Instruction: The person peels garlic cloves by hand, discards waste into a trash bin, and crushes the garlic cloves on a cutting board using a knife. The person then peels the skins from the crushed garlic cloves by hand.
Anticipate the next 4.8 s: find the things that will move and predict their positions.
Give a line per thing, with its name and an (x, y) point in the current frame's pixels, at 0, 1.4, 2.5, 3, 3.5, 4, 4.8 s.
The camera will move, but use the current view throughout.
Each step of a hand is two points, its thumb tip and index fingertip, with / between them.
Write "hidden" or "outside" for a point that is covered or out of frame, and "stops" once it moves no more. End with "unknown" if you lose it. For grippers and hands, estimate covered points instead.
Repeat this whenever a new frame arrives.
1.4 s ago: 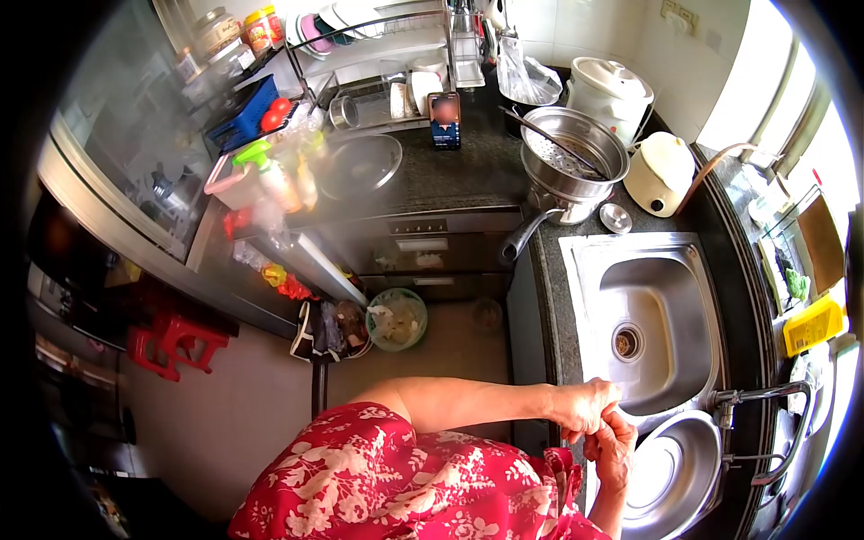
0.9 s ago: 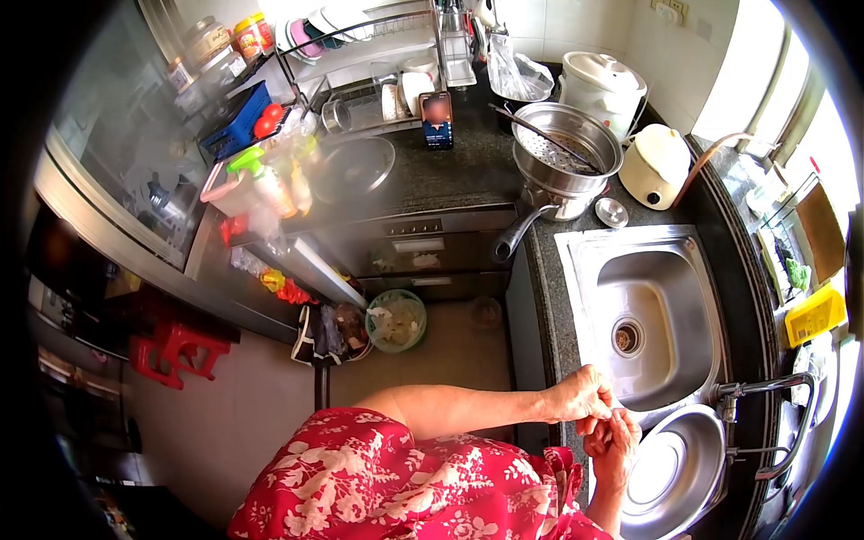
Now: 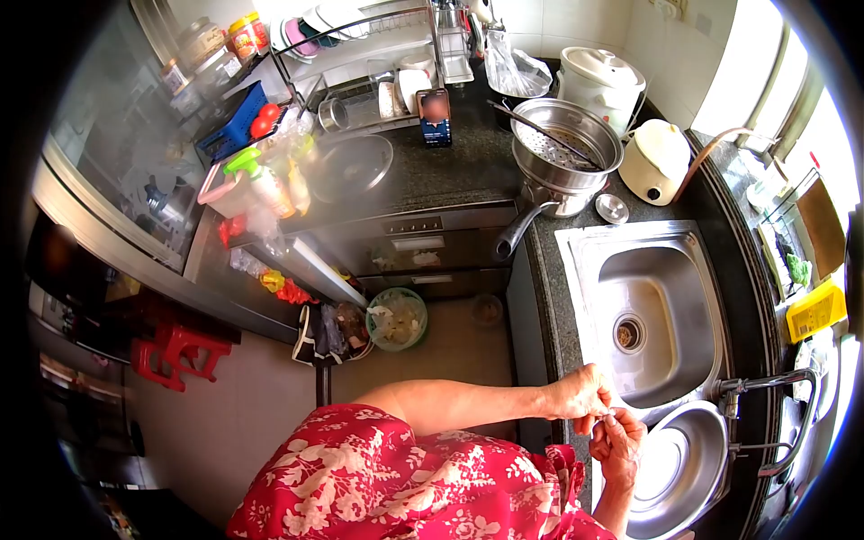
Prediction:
garlic clove: (607, 413) (616, 408) (625, 480) outside hidden hidden hidden
left hand: (607, 411)/(604, 415) (616, 404)/(613, 409) (617, 487)/(622, 484) outside outside outside outside
right hand: (611, 416)/(601, 418) (618, 410)/(616, 408) (628, 486)/(618, 486) outside outside outside outside

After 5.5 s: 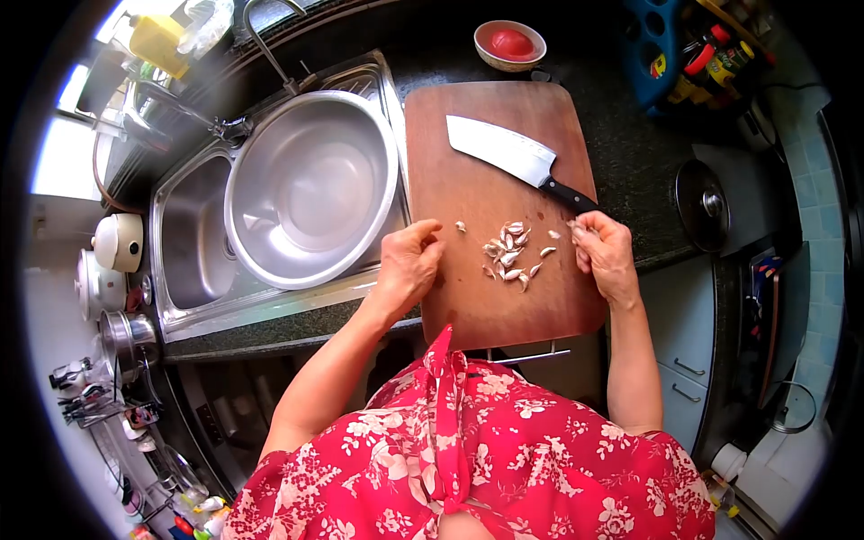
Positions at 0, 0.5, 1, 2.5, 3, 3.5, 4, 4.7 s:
bunch of garlic skins: (574, 227) (553, 232) (570, 227) (264, 413) (301, 390) hidden hidden hidden
left hand: (439, 242)/(438, 229) (488, 256)/(487, 249) (414, 254)/(427, 255) (307, 451)/(310, 451) (354, 445)/(357, 444) (357, 440)/(359, 438) (325, 408)/(322, 413) (322, 410)/(321, 411)
right hand: (573, 229)/(572, 233) (558, 233)/(560, 231) (574, 227)/(571, 231) (262, 412)/(265, 411) (299, 391)/(301, 390) (307, 385)/(306, 383) (304, 407)/(304, 412) (322, 387)/(317, 389)

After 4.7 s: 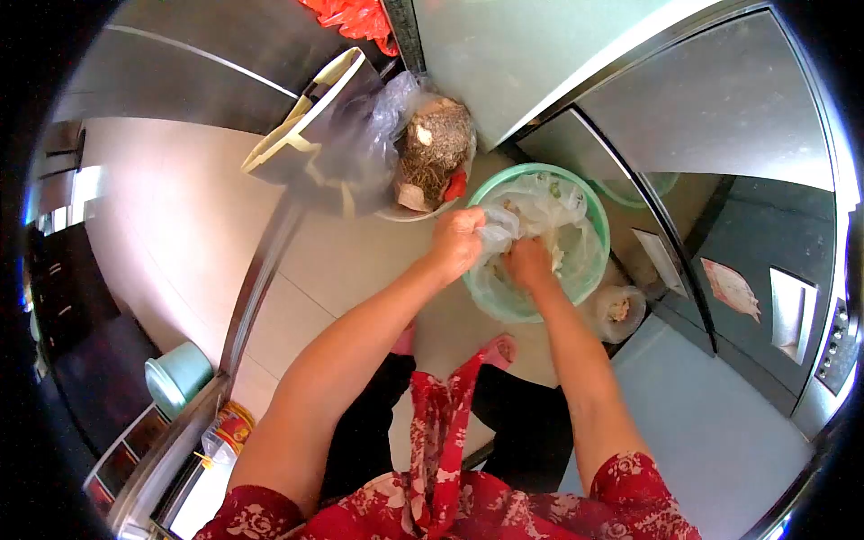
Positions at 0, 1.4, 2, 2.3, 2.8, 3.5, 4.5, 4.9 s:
left hand: (475, 232)/(477, 231) (462, 262)/(476, 229) (456, 273)/(461, 220) (409, 335)/(413, 289) (301, 501)/(296, 473) outside/(294, 539) outside unknown
right hand: (504, 252)/(513, 231) (524, 263)/(524, 246) (557, 278)/(551, 259) (537, 276)/(540, 257) (566, 392)/(552, 356) unknown

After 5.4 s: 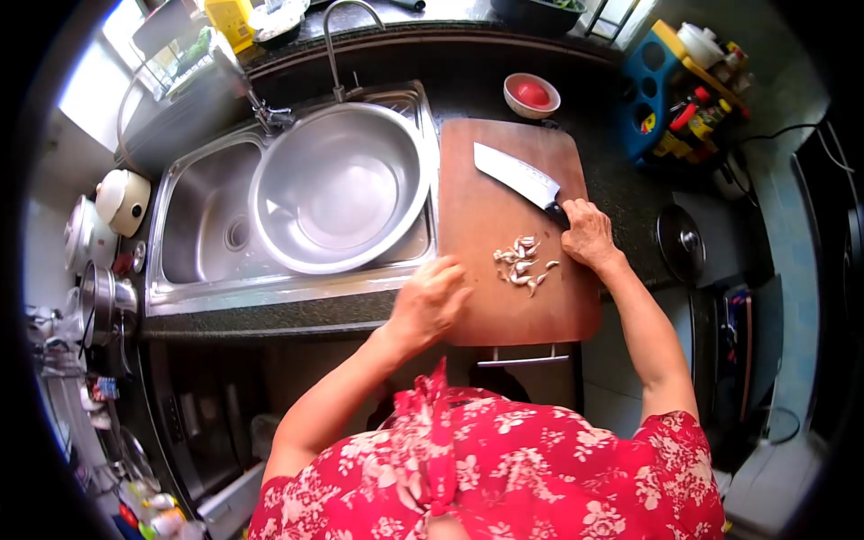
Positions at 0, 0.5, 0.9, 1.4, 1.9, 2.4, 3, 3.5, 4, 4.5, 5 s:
cleaver with black handle: (533, 185) (614, 225) (609, 256) (597, 263) (606, 247) (607, 259) (600, 256) (583, 270) (570, 265) (570, 266) (588, 266)
left hand: (466, 294)/(463, 273) (550, 261)/(548, 254) (543, 202)/(541, 194) (600, 216)/(591, 184) (574, 149)/(565, 147) (513, 237)/(509, 231) (545, 241)/(542, 236) (559, 188)/(557, 175) (571, 216)/(564, 182) (572, 206)/(565, 179) (510, 247)/(503, 226)
right hand: (574, 226)/(569, 213) (619, 284)/(622, 269) (609, 312)/(619, 288) (598, 318)/(608, 295) (613, 303)/(616, 298) (623, 297)/(614, 311) (613, 296)/(606, 309) (585, 320)/(598, 312) (572, 319)/(588, 307) (567, 320)/(585, 305) (596, 314)/(590, 320)

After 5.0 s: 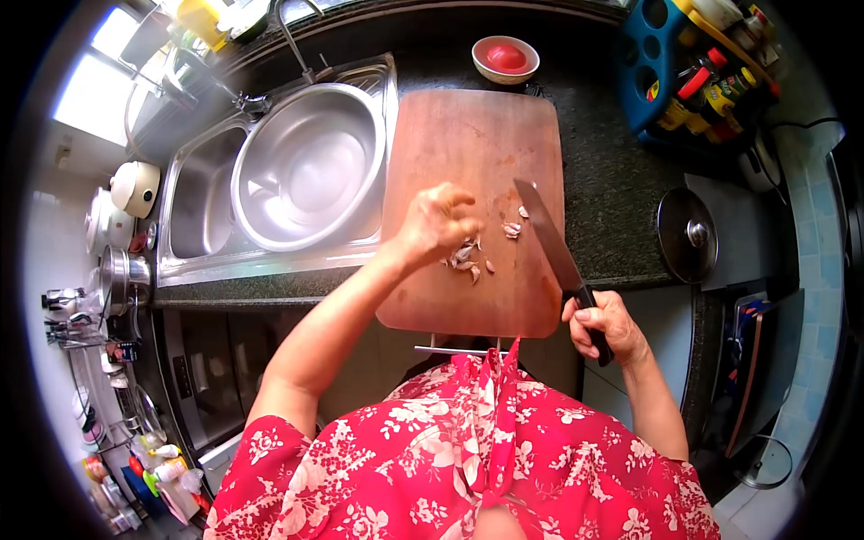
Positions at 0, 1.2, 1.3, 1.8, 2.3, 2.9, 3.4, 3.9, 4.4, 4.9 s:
cleaver with black handle: (559, 261) (545, 281) (545, 281) (541, 279) (531, 270) (572, 272) (548, 259) (541, 286) (538, 289) (563, 299)
left hand: (477, 231)/(470, 205) (543, 192)/(547, 164) (542, 196)/(546, 166) (549, 199)/(548, 160) (523, 219)/(519, 203) (489, 192)/(484, 187) (495, 252)/(496, 242) (498, 185)/(491, 183) (546, 203)/(539, 170) (470, 139)/(466, 134)
right hand: (577, 322)/(571, 329) (570, 333)/(578, 322) (571, 330)/(578, 319) (569, 323)/(575, 307) (581, 315)/(584, 301) (599, 354)/(592, 340) (587, 325)/(577, 315) (572, 345)/(579, 331) (568, 336)/(573, 323) (575, 346)/(571, 332)

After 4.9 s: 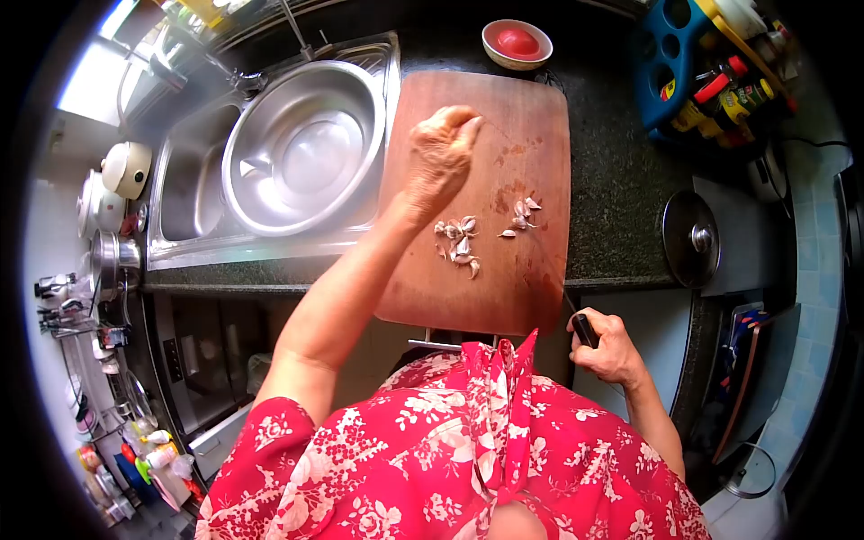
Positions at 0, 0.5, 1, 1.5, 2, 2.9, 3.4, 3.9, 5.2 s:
cleaver with black handle: (568, 300) (548, 262) (560, 262) (533, 257) (536, 269) (556, 244) (544, 249) (564, 280) (531, 254)
left hand: (484, 127)/(479, 122) (467, 219)/(467, 217) (502, 221)/(493, 215) (467, 190)/(461, 185) (537, 179)/(531, 138) (461, 170)/(455, 161) (455, 219)/(463, 214) (470, 228)/(465, 225) (529, 160)/(518, 134)
right hand: (577, 348)/(575, 334) (578, 333)/(565, 324) (573, 347)/(567, 332) (561, 322)/(568, 310) (564, 322)/(568, 307) (578, 320)/(579, 308) (569, 311)/(568, 306) (562, 331)/(569, 302) (572, 315)/(558, 262)

